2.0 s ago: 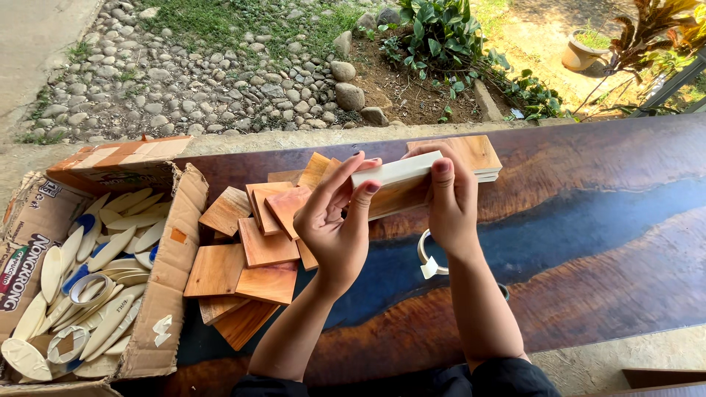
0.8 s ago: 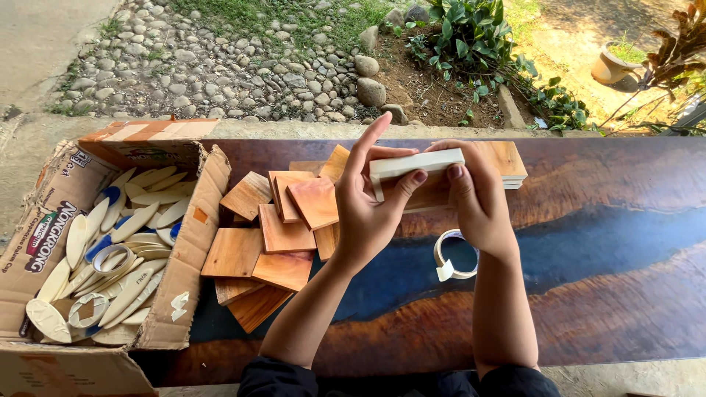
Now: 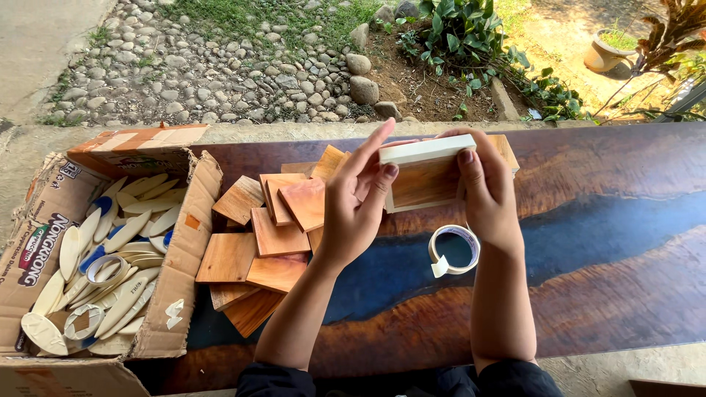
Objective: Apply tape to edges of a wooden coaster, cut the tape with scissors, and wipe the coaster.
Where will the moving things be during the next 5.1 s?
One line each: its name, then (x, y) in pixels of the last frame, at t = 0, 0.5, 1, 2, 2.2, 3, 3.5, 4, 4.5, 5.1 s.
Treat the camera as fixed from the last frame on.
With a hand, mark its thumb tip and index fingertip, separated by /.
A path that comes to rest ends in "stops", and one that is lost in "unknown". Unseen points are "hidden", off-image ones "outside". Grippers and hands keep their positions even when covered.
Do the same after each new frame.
wooden coaster with taped edges: (425, 172) (427, 174) (413, 162) (415, 146) (418, 148) (374, 139) (345, 129) (396, 142) (403, 149) (386, 131)
left hand: (391, 163)/(385, 118) (389, 165)/(396, 130) (335, 138)/(390, 134) (392, 169)/(350, 109) (396, 166)/(356, 98) (360, 162)/(312, 108) (333, 154)/(278, 109) (374, 174)/(328, 137) (376, 178)/(336, 136) (367, 163)/(319, 128)
right hand: (468, 148)/(440, 139) (468, 148)/(438, 138) (440, 196)/(416, 162) (454, 162)/(472, 113) (454, 155)/(477, 103) (443, 161)/(428, 141) (415, 170)/(413, 148) (400, 197)/(451, 119) (446, 179)/(458, 133) (442, 151)/(445, 124)

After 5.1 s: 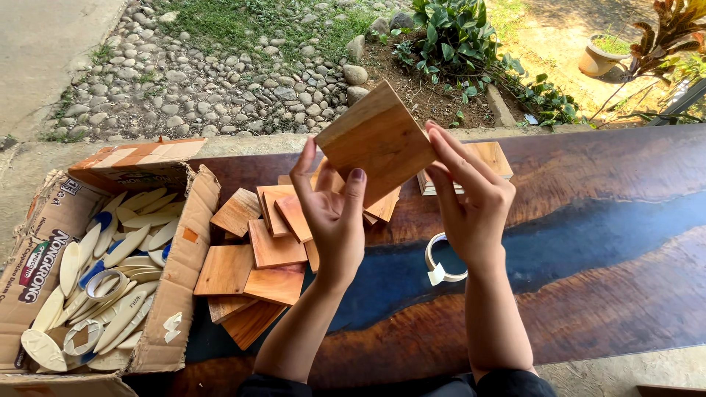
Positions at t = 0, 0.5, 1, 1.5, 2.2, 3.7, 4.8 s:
wooden coaster with taped edges: (375, 142) (412, 159) (494, 149) (501, 161) (538, 166) (533, 172) (526, 173)
left hand: (357, 173)/(310, 140) (406, 179)/(368, 126) (383, 203)/(378, 170) (368, 216)/(356, 180) (355, 230)/(341, 186) (348, 259)/(328, 219) (335, 218)/(339, 211)
right hand: (430, 160)/(431, 134) (434, 161)/(451, 117) (517, 132)/(518, 138) (522, 143)/(516, 147) (564, 155)/(556, 156) (540, 193)/(530, 182) (545, 188)/(547, 183)

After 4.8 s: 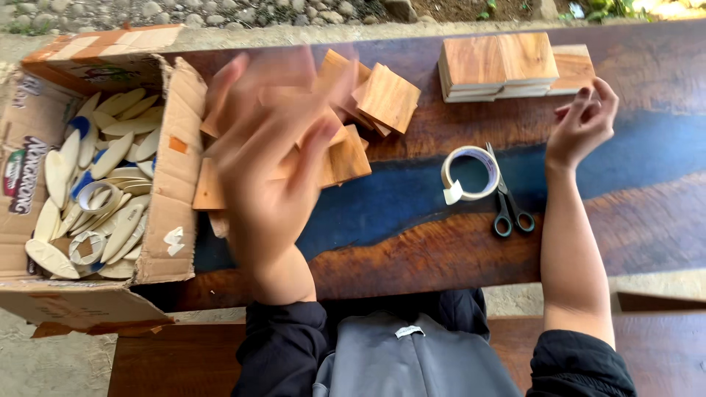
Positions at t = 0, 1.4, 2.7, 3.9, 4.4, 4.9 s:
roll of masking tape: (470, 173) (479, 192) (551, 164) (507, 239) (501, 258) (544, 166)
left hand: (331, 112)/(338, 104) (416, 184)/(424, 177) (449, 252)/(448, 262) (350, 191)/(351, 197) (329, 153)/(328, 160) (404, 184)/(408, 194)
right hand: (591, 87)/(594, 80) (506, 181)/(504, 170) (552, 175)/(546, 175) (517, 263)/(516, 229) (504, 290)/(522, 263) (524, 189)/(548, 197)

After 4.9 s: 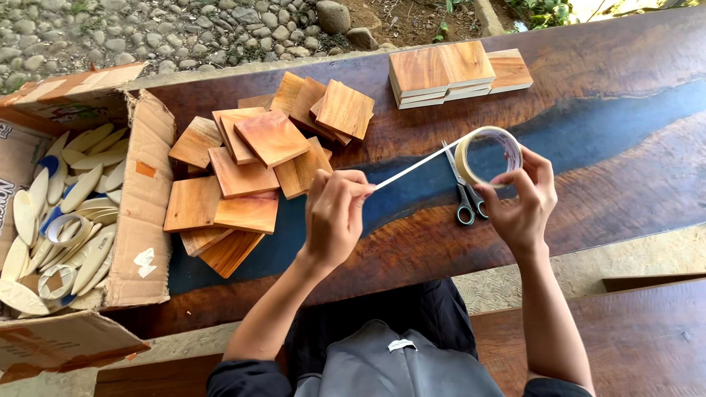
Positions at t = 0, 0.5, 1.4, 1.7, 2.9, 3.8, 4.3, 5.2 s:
roll of masking tape: (488, 157) (485, 133) (522, 155) (519, 161) (550, 155) (578, 145) (580, 148) (580, 140)
left hand: (364, 186)/(369, 195) (381, 198)/(383, 208) (338, 201)/(340, 203) (330, 194)/(332, 197) (326, 223)/(330, 225) (328, 247)/(332, 248) (326, 228)/(327, 229) (350, 231)/(348, 215)
right hand: (477, 181)/(501, 187) (473, 151)/(494, 159) (503, 160)/(533, 175) (526, 188)/(521, 167) (524, 166)/(540, 156) (555, 145)/(565, 152) (554, 157)/(563, 154) (386, 214)/(383, 214)

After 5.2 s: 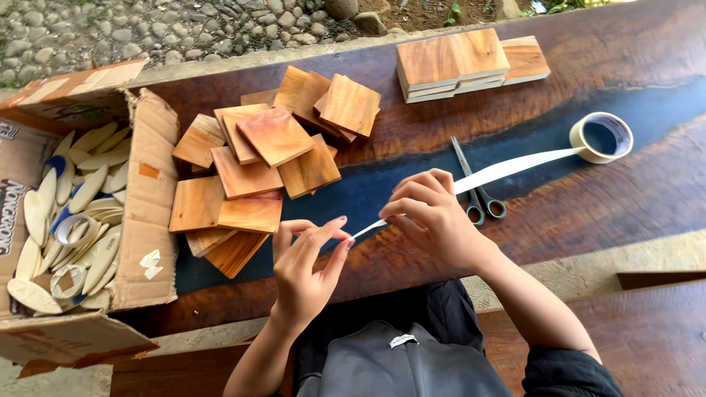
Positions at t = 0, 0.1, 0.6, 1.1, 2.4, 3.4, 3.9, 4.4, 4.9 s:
plain square wooden coaster: (351, 105) (351, 105) (349, 105) (352, 101) (391, 145) (384, 177) (381, 188) (369, 224) (322, 222)
left hand: (348, 236)/(346, 220) (339, 232)/(338, 221) (360, 104)/(327, 82) (385, 126)/(364, 74) (393, 156)/(402, 103) (331, 158)/(375, 142) (370, 199)/(390, 161) (302, 236)/(369, 184) (266, 245)/(284, 196)
right hand: (387, 217)/(383, 217) (390, 215)/(385, 216) (455, 222)/(446, 221) (441, 220)/(433, 223) (435, 190)/(431, 195) (316, 248)/(316, 174) (383, 205)/(390, 149) (450, 178)/(444, 115) (365, 310)/(394, 221)

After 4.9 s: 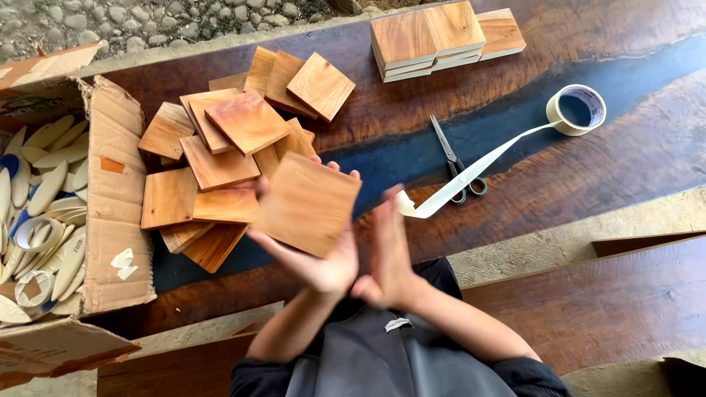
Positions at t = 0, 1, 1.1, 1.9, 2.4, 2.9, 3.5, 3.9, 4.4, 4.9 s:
plain square wooden coaster: (307, 205) (321, 218) (328, 213) (354, 192) (345, 195) stops
black-handled scissors: (455, 163) (455, 163) (455, 163) (455, 163) (455, 163) (455, 163) (455, 163) (451, 158) (497, 194) (557, 180)
left hand: (250, 233)/(265, 181) (270, 231)/(296, 211) (271, 210)/(303, 202) (368, 231)/(386, 194) (298, 336)/(294, 326) (389, 244)/(406, 235) (429, 209)/(426, 187) (430, 184)/(431, 173) (395, 168)/(400, 165) (393, 196)/(389, 181)
right hand: (357, 292)/(381, 200) (364, 313)/(345, 273) (356, 320)/(349, 298) (448, 274)/(443, 266) (405, 205)/(406, 181) (438, 195)/(433, 184) (453, 192)/(450, 182) (457, 197)/(472, 189) (523, 214)/(529, 203) (483, 196)/(479, 175)

